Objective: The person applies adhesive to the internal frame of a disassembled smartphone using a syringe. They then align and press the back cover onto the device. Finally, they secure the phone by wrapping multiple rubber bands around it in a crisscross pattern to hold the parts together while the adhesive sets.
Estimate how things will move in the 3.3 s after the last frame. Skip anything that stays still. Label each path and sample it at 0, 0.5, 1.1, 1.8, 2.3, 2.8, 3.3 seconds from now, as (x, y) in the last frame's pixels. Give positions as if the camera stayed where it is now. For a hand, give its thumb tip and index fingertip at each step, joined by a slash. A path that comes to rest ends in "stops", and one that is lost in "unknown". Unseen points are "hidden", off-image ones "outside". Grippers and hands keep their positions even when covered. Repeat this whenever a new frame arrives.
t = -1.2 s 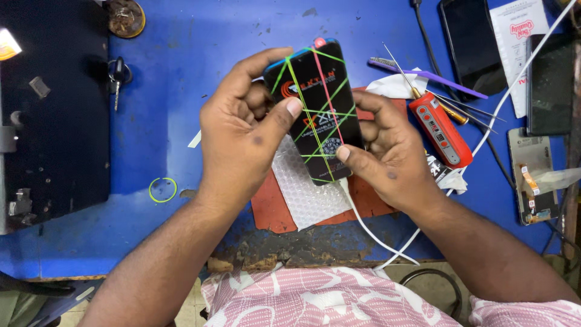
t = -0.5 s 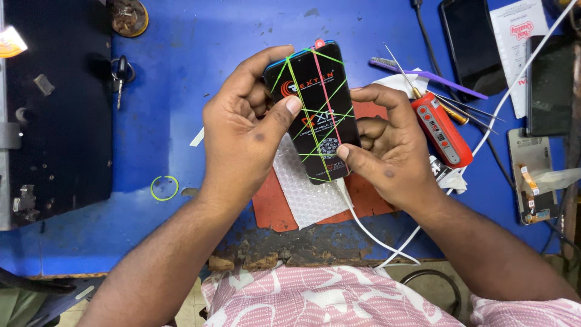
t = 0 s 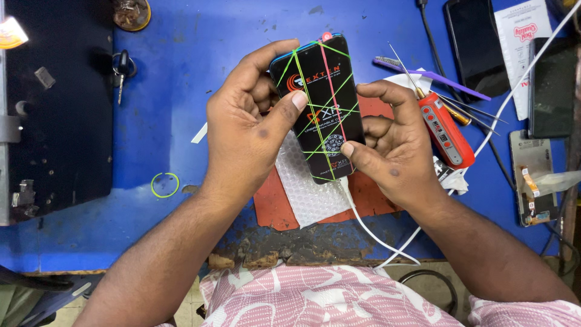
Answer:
smartphone wrapped in rubber bands: (320, 109) (319, 108) (318, 104) (335, 96) (352, 94) (345, 85) (346, 87)
white charging cable: (369, 231) (368, 230) (365, 230) (372, 230) (383, 233) (368, 232) (369, 225)
left hand: (303, 96)/(292, 44) (303, 95)/(292, 43) (299, 89)/(285, 36) (303, 95)/(305, 45) (335, 140)/(327, 56) (316, 119)/(316, 53) (312, 119)/(314, 60)
right hand: (346, 147)/(364, 90) (345, 146)/(363, 89) (341, 171)/(329, 105) (352, 157)/(346, 87) (368, 143)/(345, 88) (364, 138)/(352, 76) (377, 120)/(354, 82)

